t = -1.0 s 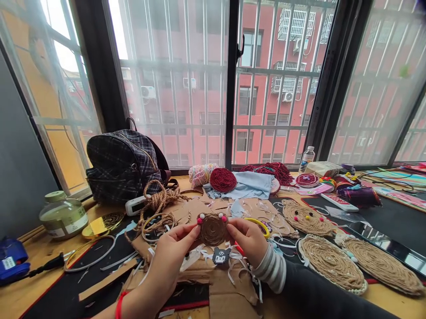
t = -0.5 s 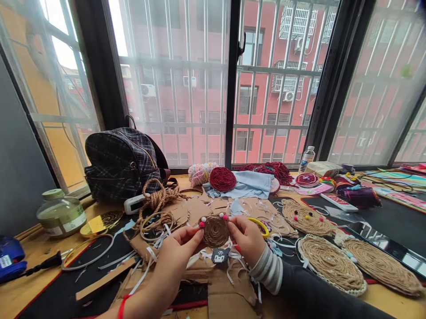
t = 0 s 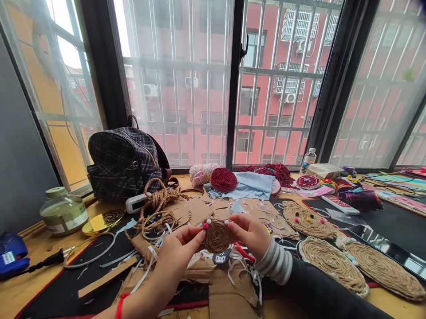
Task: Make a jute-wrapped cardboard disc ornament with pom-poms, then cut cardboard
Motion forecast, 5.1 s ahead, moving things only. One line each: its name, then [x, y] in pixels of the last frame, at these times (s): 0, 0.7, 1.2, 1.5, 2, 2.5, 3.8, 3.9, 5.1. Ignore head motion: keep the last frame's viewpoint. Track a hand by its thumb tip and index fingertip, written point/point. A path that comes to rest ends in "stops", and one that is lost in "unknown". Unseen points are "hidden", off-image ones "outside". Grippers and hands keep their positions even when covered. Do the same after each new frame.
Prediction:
small jute disc with pink and white pom-poms: [217, 237] [218, 237] [219, 238] [219, 238] [219, 242] [221, 243] [220, 251] stops
left hand: [211, 232]/[208, 232] [211, 231]/[208, 233] [213, 233]/[209, 233] [210, 231]/[207, 232] [210, 234]/[207, 236] [214, 236]/[210, 237] [214, 243]/[214, 245] [215, 243]/[214, 245] [216, 249]/[217, 233]
right hand: [226, 224]/[224, 225] [230, 219]/[223, 223] [234, 217]/[223, 217] [233, 223]/[225, 222] [232, 228]/[218, 220] [231, 226]/[218, 221] [225, 237]/[221, 238] [225, 237]/[221, 240] [220, 238]/[218, 235]

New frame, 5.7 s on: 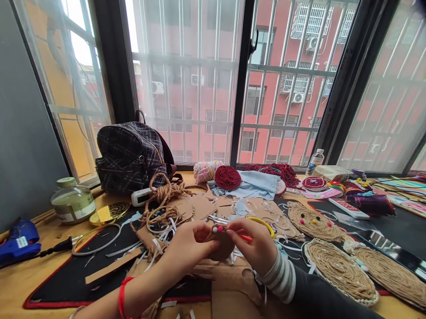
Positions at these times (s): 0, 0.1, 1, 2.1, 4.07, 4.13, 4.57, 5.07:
small jute disc with pink and white pom-poms: [220, 243] [221, 243] [223, 247] [221, 246] [203, 201] [204, 201] [211, 206] [211, 208]
left hand: [221, 244]/[219, 242] [221, 244]/[218, 242] [222, 247]/[220, 249] [221, 247]/[215, 243] [208, 206]/[213, 206] [210, 208]/[215, 207] [220, 213]/[225, 213] [222, 213]/[226, 211]
right hand: [230, 230]/[226, 231] [229, 230]/[226, 231] [226, 238]/[227, 236] [227, 228]/[226, 245] unknown

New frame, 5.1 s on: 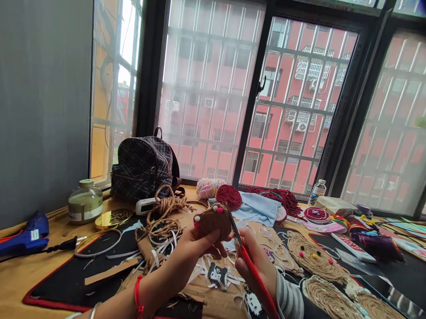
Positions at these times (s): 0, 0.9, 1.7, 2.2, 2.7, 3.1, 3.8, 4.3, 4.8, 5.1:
small jute disc with pink and white pom-poms: [214, 224] [210, 222] [214, 227] [214, 228] [204, 213] [209, 218] [209, 220] [210, 219] [204, 214] [209, 218]
scissors with red and yellow handles: [240, 245] hidden [240, 244] [241, 246] [234, 248] [233, 248] [233, 251] [233, 250] stops
left hand: [223, 230]/[226, 229] [216, 228]/[219, 228] [220, 235]/[222, 231] [221, 235]/[223, 232] [211, 220]/[212, 218] [221, 226]/[218, 225] [220, 225]/[216, 221] [219, 225]/[215, 222] [216, 220]/[212, 220] [223, 224]/[217, 223]

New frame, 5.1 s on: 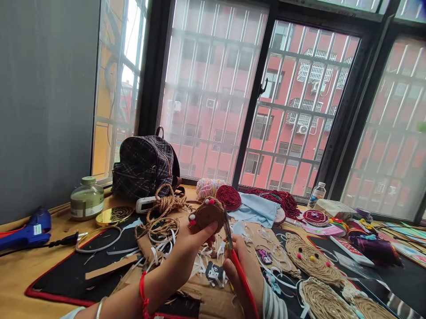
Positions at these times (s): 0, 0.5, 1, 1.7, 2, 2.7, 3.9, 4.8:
small jute disc with pink and white pom-poms: [208, 217] [210, 219] [216, 229] [222, 233] [222, 236] [223, 234] [205, 211] [209, 218]
scissors with red and yellow handles: [231, 246] [238, 240] [236, 250] [241, 260] [241, 260] [241, 260] [240, 241] [249, 229]
left hand: [221, 223]/[216, 223] [222, 224]/[215, 228] [226, 237]/[221, 233] [230, 242]/[227, 236] [228, 247]/[226, 239] [228, 246]/[224, 238] [209, 216]/[206, 211] [213, 225]/[213, 217]
right hand: [222, 260]/[220, 244] [226, 244]/[230, 238] [237, 254]/[236, 242] [237, 231]/[231, 238] [233, 233]/[233, 242] [238, 234]/[236, 238] [252, 251]/[243, 232] [246, 234]/[258, 213]

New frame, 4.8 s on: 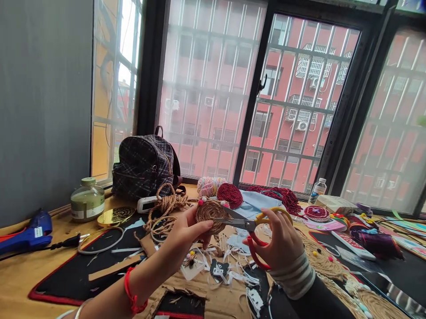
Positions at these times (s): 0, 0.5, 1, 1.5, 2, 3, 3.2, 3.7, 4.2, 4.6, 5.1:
small jute disc with pink and white pom-poms: [212, 216] [211, 218] [212, 218] [211, 217] [215, 222] [212, 217] [208, 208] [215, 218] [227, 234] stops
scissors with red and yellow handles: [252, 226] [253, 227] [255, 230] [262, 230] [261, 232] [264, 232] [267, 212] [264, 252] stops
left hand: [216, 223]/[215, 215] [215, 224]/[215, 216] [215, 226]/[217, 214] [214, 226]/[216, 215] [218, 232]/[223, 219] [215, 224]/[217, 212] [213, 216]/[210, 207] [221, 226]/[218, 218] [233, 245]/[231, 233] [233, 245]/[231, 234] [233, 247]/[230, 237]
right hand: [249, 231]/[260, 210] [249, 234]/[261, 211] [253, 233]/[261, 214] [255, 233]/[270, 209] [258, 233]/[270, 214] [258, 232]/[273, 213] [264, 219]/[273, 206] [246, 230]/[239, 230] [241, 231]/[237, 235] [243, 230]/[239, 238] [242, 233]/[239, 242]

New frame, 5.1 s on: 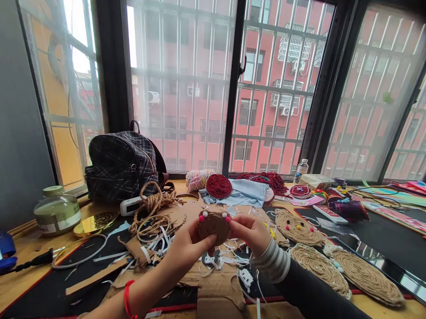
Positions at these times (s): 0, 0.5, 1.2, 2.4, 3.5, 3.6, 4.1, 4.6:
small jute disc with pink and white pom-poms: [214, 227] [216, 228] [214, 227] [200, 212] stops
scissors with red and yellow handles: [246, 241] [246, 241] [246, 241] hidden [227, 224] [227, 225] [226, 224] [223, 227]
left hand: [220, 236]/[218, 227] [222, 239]/[220, 228] [221, 235]/[218, 225] [205, 220]/[204, 212] [209, 221]/[205, 215] [209, 222]/[206, 216] [205, 219]/[203, 214] [206, 220]/[203, 215]
right hand: [227, 222]/[226, 230] [234, 215]/[227, 227] [232, 214]/[226, 220] unknown

